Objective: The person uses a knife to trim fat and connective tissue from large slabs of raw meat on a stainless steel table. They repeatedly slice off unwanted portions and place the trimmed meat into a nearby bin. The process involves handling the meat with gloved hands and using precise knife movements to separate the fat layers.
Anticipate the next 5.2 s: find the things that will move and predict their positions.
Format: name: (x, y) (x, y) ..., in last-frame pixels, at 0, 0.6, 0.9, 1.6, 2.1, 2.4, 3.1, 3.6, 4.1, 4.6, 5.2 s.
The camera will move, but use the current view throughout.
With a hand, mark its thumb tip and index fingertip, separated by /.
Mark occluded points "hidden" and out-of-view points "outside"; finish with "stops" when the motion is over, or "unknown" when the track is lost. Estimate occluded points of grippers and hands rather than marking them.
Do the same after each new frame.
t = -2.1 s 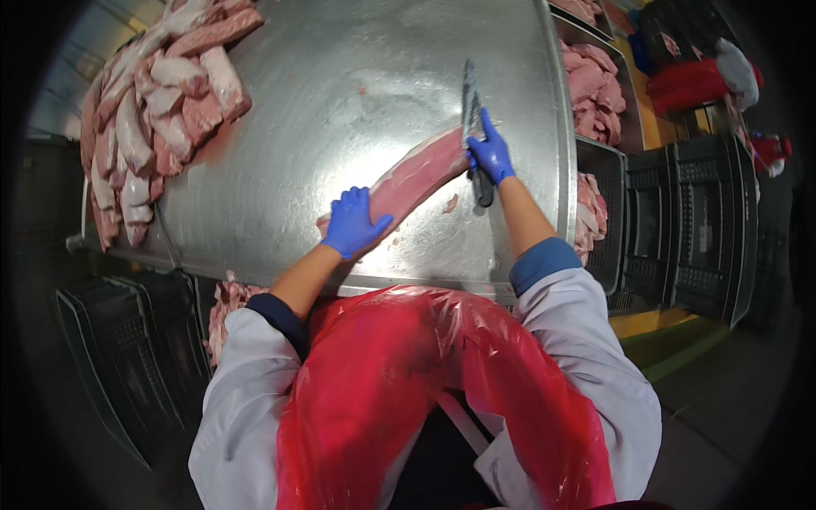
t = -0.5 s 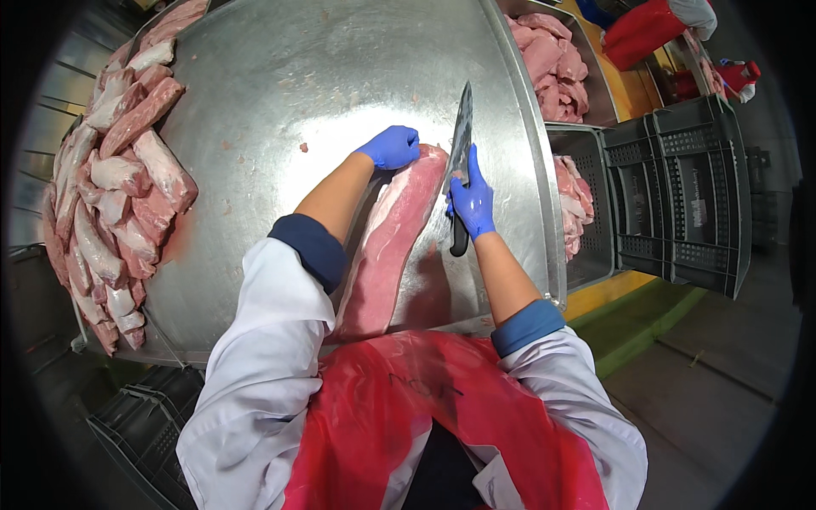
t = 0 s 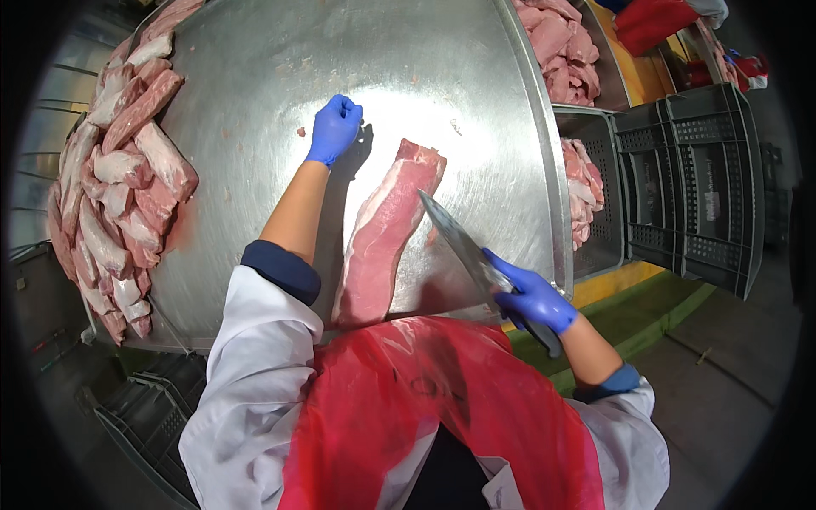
black-handled knife: (485, 270) (479, 189) (457, 167) (427, 213) (412, 173) (431, 212) (405, 239) (390, 270) (392, 323) (306, 333) (295, 258)
long lean pork loin: (385, 232) (387, 228) (384, 229) (386, 233) (390, 242) (384, 244) (366, 301) (349, 345) (332, 350) (335, 278) (306, 305)
long thin strip of fatty meat: hidden hidden hidden hidden (415, 141) (396, 146) (369, 190) (318, 262) (242, 363) (225, 436) (210, 478)
left hand: (370, 112)/(364, 117) (411, 144)/(396, 140) (402, 141)/(397, 145) (399, 125)/(399, 129) (410, 128)/(410, 134) (392, 123)/(392, 126) (372, 134)/(373, 136) (246, 187)/(249, 187) (126, 373)/(122, 360) outside/(162, 488) (200, 497)/(196, 482)
right hand: (498, 285)/(488, 241) (478, 206)/(492, 168) (452, 180)/(469, 142) (423, 199)/(422, 158) (418, 189)/(408, 157) (432, 216)/(412, 179) (409, 242)/(390, 207) (398, 275)/(372, 245) (406, 322)/(377, 301) (323, 340)/(296, 318) (303, 275)/(276, 243)

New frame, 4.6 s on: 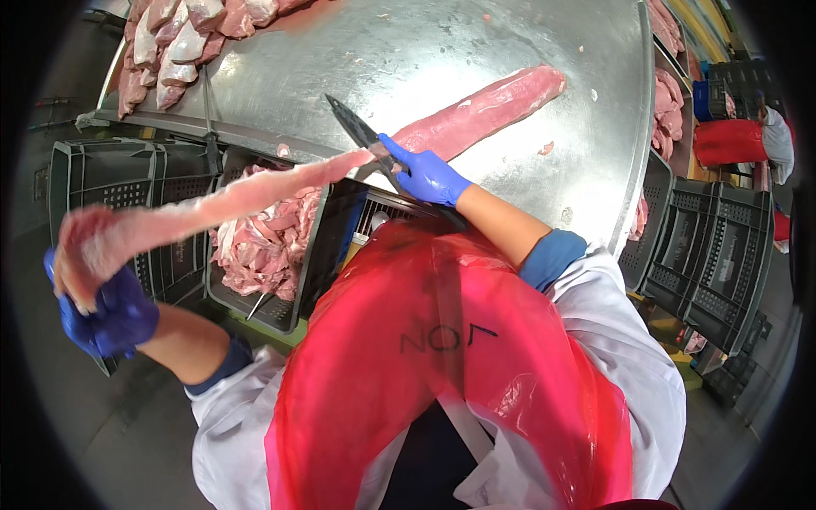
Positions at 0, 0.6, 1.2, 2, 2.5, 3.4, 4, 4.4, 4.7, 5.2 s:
black-handled knife: (389, 159) (441, 83) (525, 80) (493, 112) (477, 86) (518, 189) (625, 182) (493, 75) (459, 91) (456, 142)
long lean pork loin: (472, 117) (439, 119) (447, 104) (435, 82) (434, 81) (431, 84) (413, 59) (413, 54) (405, 68) (407, 64)
long thin strip of fatty meat: (217, 207) (138, 273) hidden hidden hidden hidden hidden hidden hidden hidden
small thin meat trimming: hidden hidden hidden hidden hidden (482, 148) (462, 185) hidden hidden hidden
left hand: (72, 288)/(67, 230) (106, 291)/(115, 269) (404, 123)/(412, 100) (456, 98)/(446, 73) (446, 99)/(440, 78) (459, 101)/(451, 83) (444, 180)/(447, 176) (280, 140)/(272, 116) (416, 58)/(401, 36) (412, 51)/(401, 27)
right hand: (403, 175)/(389, 140) (440, 99)/(430, 63) (520, 84)/(531, 60) (514, 141)/(499, 106) (500, 115)/(480, 81) (521, 215)/(527, 177) (611, 205)/(631, 182) (495, 92)/(513, 59) (455, 97)/(472, 73) (468, 167)/(468, 131)

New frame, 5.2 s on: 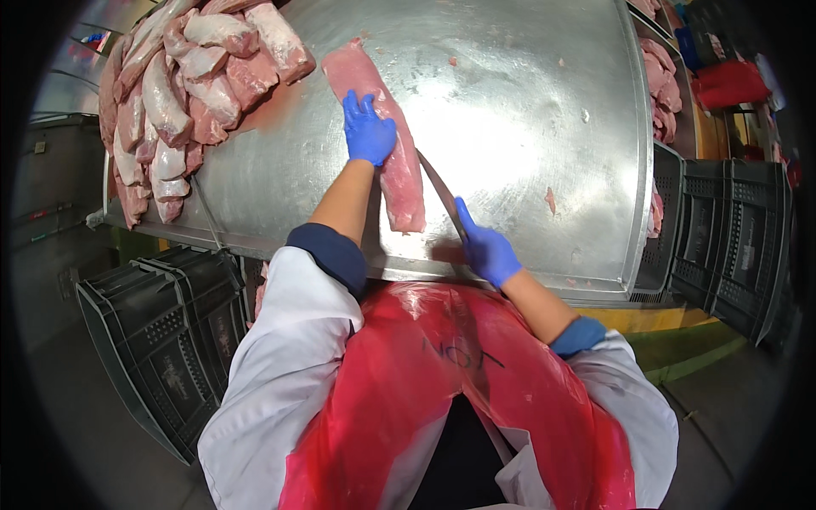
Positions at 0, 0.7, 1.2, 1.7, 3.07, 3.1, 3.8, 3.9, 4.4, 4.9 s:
black-handled knife: (454, 212) (551, 226) (600, 233) (620, 278) (528, 244) (526, 244) (590, 279) (595, 273) (493, 90) (535, 263)
long lean pork loin: (386, 133) (378, 126) (378, 126) (378, 126) (378, 126) (378, 126) (435, 111) (450, 112) (464, 124) (396, 164)
left hand: (387, 119)/(368, 94) (464, 168)/(498, 163) (464, 139)/(426, 113) (572, 166)/(587, 148) (273, 277)/(266, 269) (272, 272)/(264, 263) (475, 138)/(478, 98) (440, 120)/(446, 81) (430, 150)/(425, 131) (405, 151)/(392, 127)
right hand: (472, 235)/(464, 197) (559, 245)/(559, 204) (600, 257)/(607, 223) (613, 301)/(627, 274) (528, 267)/(532, 224) (527, 267)/(531, 225) (581, 287)/(590, 270) (583, 281)/(592, 265) (497, 119)/(500, 78) (544, 282)/(550, 245)

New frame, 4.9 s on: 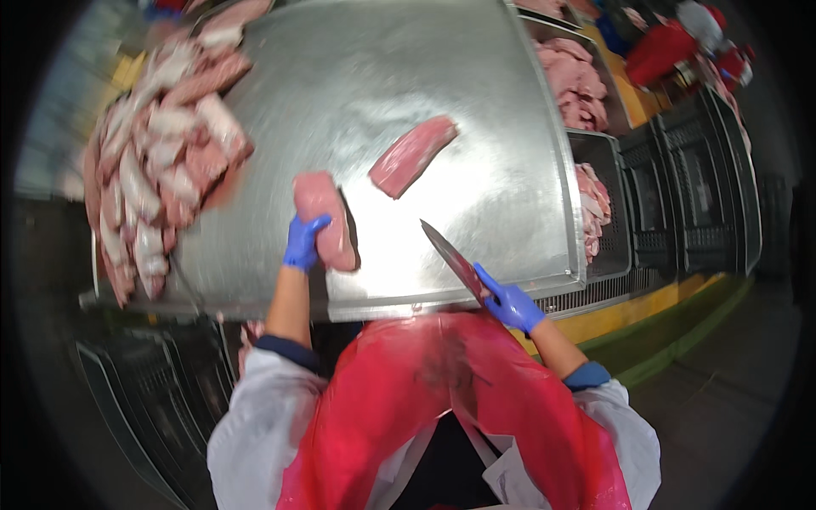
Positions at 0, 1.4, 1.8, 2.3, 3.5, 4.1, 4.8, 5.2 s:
black-handled knife: (471, 278) (464, 187) (481, 185) (482, 185) (504, 215) (480, 198) (555, 251) (565, 230)
thick pork loin with fat cap: (207, 80) (207, 80) (203, 93) (210, 102) (214, 100) (292, 142) (359, 79) (392, 179)
left hand: (329, 207)/(320, 189) (236, 129)/(214, 127) (233, 92)/(220, 71) (250, 115)/(249, 97) (240, 103)/(237, 84) (339, 171)/(334, 141) (309, 47)/(300, 22) (315, 229)/(292, 200)
right hand: (486, 294)/(480, 258) (464, 209)/(473, 175) (473, 211)/(490, 182) (475, 215)/(488, 195) (492, 236)/(497, 234) (471, 215)/(475, 211) (547, 267)/(550, 260) (555, 251)/(559, 239)

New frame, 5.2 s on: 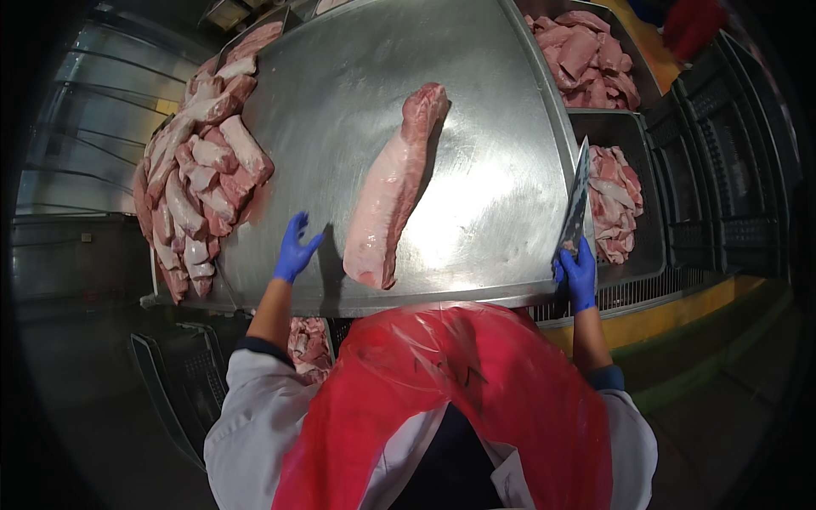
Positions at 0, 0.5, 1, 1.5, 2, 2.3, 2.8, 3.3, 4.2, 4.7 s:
black-handled knife: (573, 227) (565, 248) (575, 249) (447, 118) (440, 173) (439, 180) (439, 197) (434, 199) (530, 292) (528, 200)
thick pork loin with fat cap: (393, 185) (405, 192) (381, 186) (400, 186) (404, 192) (398, 191) (395, 213) (386, 210) (369, 183) (356, 175)
left hand: (323, 237)/(303, 213) (435, 140)/(398, 110) (399, 101)/(385, 87) (425, 112)/(400, 86) (426, 107)/(397, 85) (404, 178)/(398, 150) (403, 174)/(399, 150) (399, 190)/(393, 157) (340, 186)/(351, 187) (399, 174)/(391, 161)
right hand: (561, 250)/(567, 236) (553, 270)/(564, 248) (559, 276)/(564, 261) (439, 122)/(454, 100) (434, 175)/(444, 140) (434, 171)/(445, 140) (424, 178)/(439, 152) (421, 176)/(425, 149) (528, 313)/(544, 273) (528, 225)/(534, 181)

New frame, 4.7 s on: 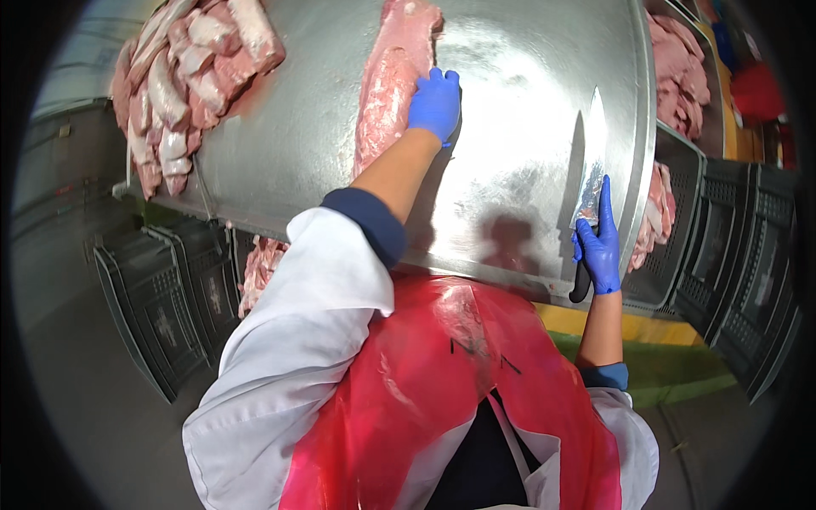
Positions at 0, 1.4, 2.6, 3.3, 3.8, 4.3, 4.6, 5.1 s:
black-handled knife: (589, 198) (349, 230) (386, 297) (368, 160) (338, 187) (343, 250) (300, 223) (369, 225)
thick pork loin with fat cap: (393, 87) (370, 122) (370, 122) (367, 129) (341, 142) (323, 143) stops
short fatty meat trimming: hidden hidden hidden hidden (321, 173) (282, 204) (253, 227) hidden
left hand: (447, 102)/(443, 85) (176, 162)/(185, 141) (260, 214)/(251, 204) (341, 160)/(339, 161) (321, 166)/(324, 172) (278, 191)/(281, 186) (244, 233)/(245, 214) (269, 241)/(253, 226)
right hand: (579, 224)/(603, 181) (354, 237)/(338, 202) (392, 314)/(388, 254) (360, 170)/(372, 126) (338, 207)/(343, 167) (341, 255)/(334, 216) (307, 236)/(297, 203) (382, 249)/(370, 197)

